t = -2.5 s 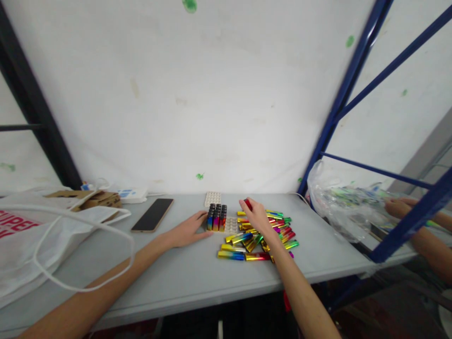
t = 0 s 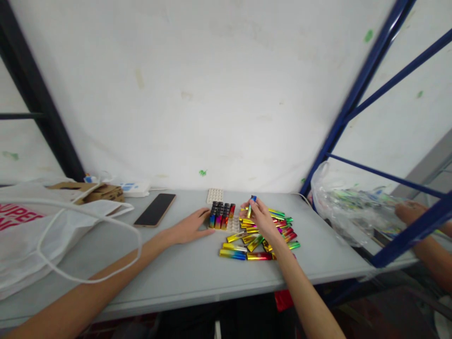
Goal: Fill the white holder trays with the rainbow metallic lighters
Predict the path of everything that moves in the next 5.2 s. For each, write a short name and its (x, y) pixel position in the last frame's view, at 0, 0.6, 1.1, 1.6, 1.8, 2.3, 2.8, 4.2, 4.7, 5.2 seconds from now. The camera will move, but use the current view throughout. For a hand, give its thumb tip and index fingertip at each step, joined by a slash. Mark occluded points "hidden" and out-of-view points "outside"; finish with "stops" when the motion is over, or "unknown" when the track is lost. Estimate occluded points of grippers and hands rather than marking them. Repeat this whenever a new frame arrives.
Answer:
blue and gold lighter: (251, 206) (253, 210) (255, 208) (244, 208) (239, 210) (235, 213) (232, 211) stops
right hand: (250, 201)/(247, 204) (246, 206)/(250, 217) (249, 205)/(251, 215) (238, 209)/(242, 217) (235, 212)/(240, 219) (232, 215)/(237, 220) (230, 215)/(232, 215) (255, 197)/(251, 201) (255, 199)/(256, 215) (249, 202)/(250, 215)

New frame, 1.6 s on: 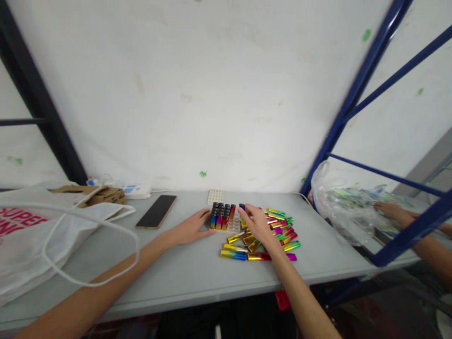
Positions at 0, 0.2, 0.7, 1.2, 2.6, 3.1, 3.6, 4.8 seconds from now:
blue and gold lighter: (244, 209) (240, 211) (236, 214) (233, 212) (232, 214) (232, 214) (232, 214) hidden
silver and gold lighter: hidden hidden hidden hidden (252, 206) (254, 211) (250, 211) (232, 219)
right hand: (238, 209)/(242, 218) (235, 212)/(240, 219) (233, 215)/(237, 220) (230, 215)/(233, 216) (255, 198)/(251, 202) (255, 200)/(256, 215) (249, 203)/(250, 215) (233, 215)/(231, 214)

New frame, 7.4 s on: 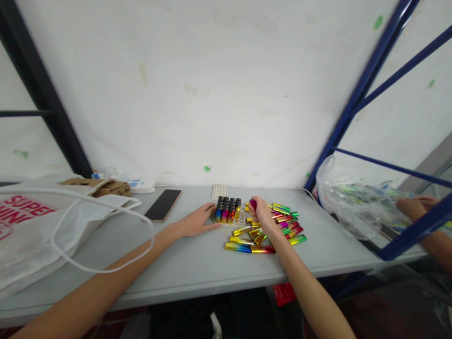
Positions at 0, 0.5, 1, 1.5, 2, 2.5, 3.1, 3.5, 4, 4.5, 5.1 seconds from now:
purple and gold lighter: (254, 205) (245, 203) (237, 211) (236, 213) (236, 212) (236, 213) (237, 212) (243, 208) (237, 214) stops
silver and gold lighter: hidden hidden hidden hidden hidden hidden hidden hidden hidden (269, 206) (257, 195)
right hand: (252, 197)/(254, 209) (244, 197)/(239, 202) (239, 208)/(240, 209) (238, 213)/(240, 215) (238, 213)/(241, 216) (239, 217)/(239, 222) (241, 218)/(238, 214) (243, 211)/(244, 213) (239, 222)/(241, 224) (262, 209)/(262, 207) (261, 197)/(260, 197)

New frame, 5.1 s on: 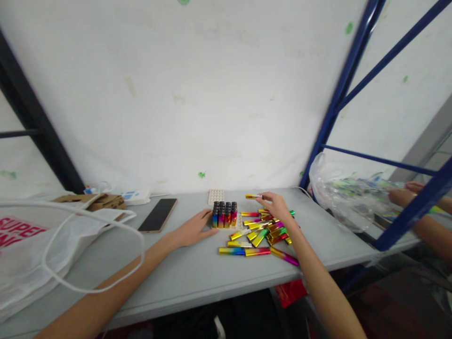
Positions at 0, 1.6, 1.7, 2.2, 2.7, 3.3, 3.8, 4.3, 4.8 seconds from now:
silver and gold lighter: (254, 197) (242, 214) (242, 210) (238, 219) (234, 218) stops
silver and gold lighter: (239, 245) (239, 245) (239, 245) (239, 245) (239, 245) (239, 245) (240, 245) (242, 216) (245, 200)
right hand: (257, 199)/(257, 199) (240, 202)/(243, 217) (242, 199)/(240, 215) (236, 217)/(238, 215) (235, 222)/(238, 224) (235, 222)/(242, 220) (248, 249)/(247, 247) (242, 215)/(243, 214) (242, 197)/(240, 201)

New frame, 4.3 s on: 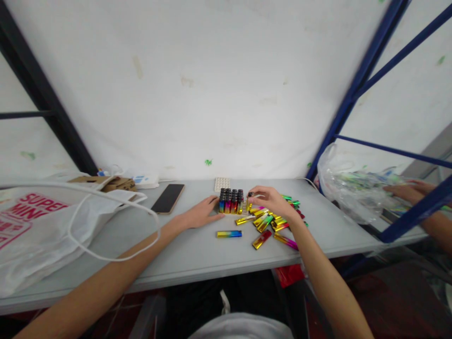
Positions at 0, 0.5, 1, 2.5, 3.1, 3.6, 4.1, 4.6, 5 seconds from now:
silver and gold lighter: (249, 201) (253, 186) (257, 189) (242, 199) (241, 202) (241, 201) hidden hidden hidden
blue and gold lighter: (229, 234) (229, 234) (229, 234) (229, 234) (229, 234) (231, 224) (234, 216) (248, 191) (247, 188)
right hand: (249, 200)/(249, 200) (249, 183)/(246, 187) (250, 189)/(257, 198) (242, 202)/(243, 203) (248, 206)/(248, 205) unknown

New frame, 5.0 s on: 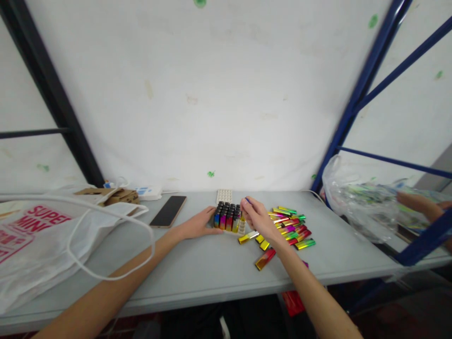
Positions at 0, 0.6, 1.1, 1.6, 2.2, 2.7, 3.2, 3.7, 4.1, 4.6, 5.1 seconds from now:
blue and gold lighter: (248, 203) (252, 208) (248, 206) (243, 215) (243, 218) (242, 210) stops
red and gold lighter: hidden hidden hidden hidden hidden (257, 215) (264, 190) (270, 198) (268, 202) (269, 205) (261, 204)
right hand: (241, 200)/(243, 211) (243, 204)/(250, 215) (243, 206)/(242, 210) (245, 218)/(244, 220) (246, 220)/(253, 224) (260, 217)/(259, 215) (265, 194)/(263, 193) (270, 190)/(267, 199) (266, 193)/(264, 203) (262, 200)/(266, 211) (258, 203)/(254, 206)

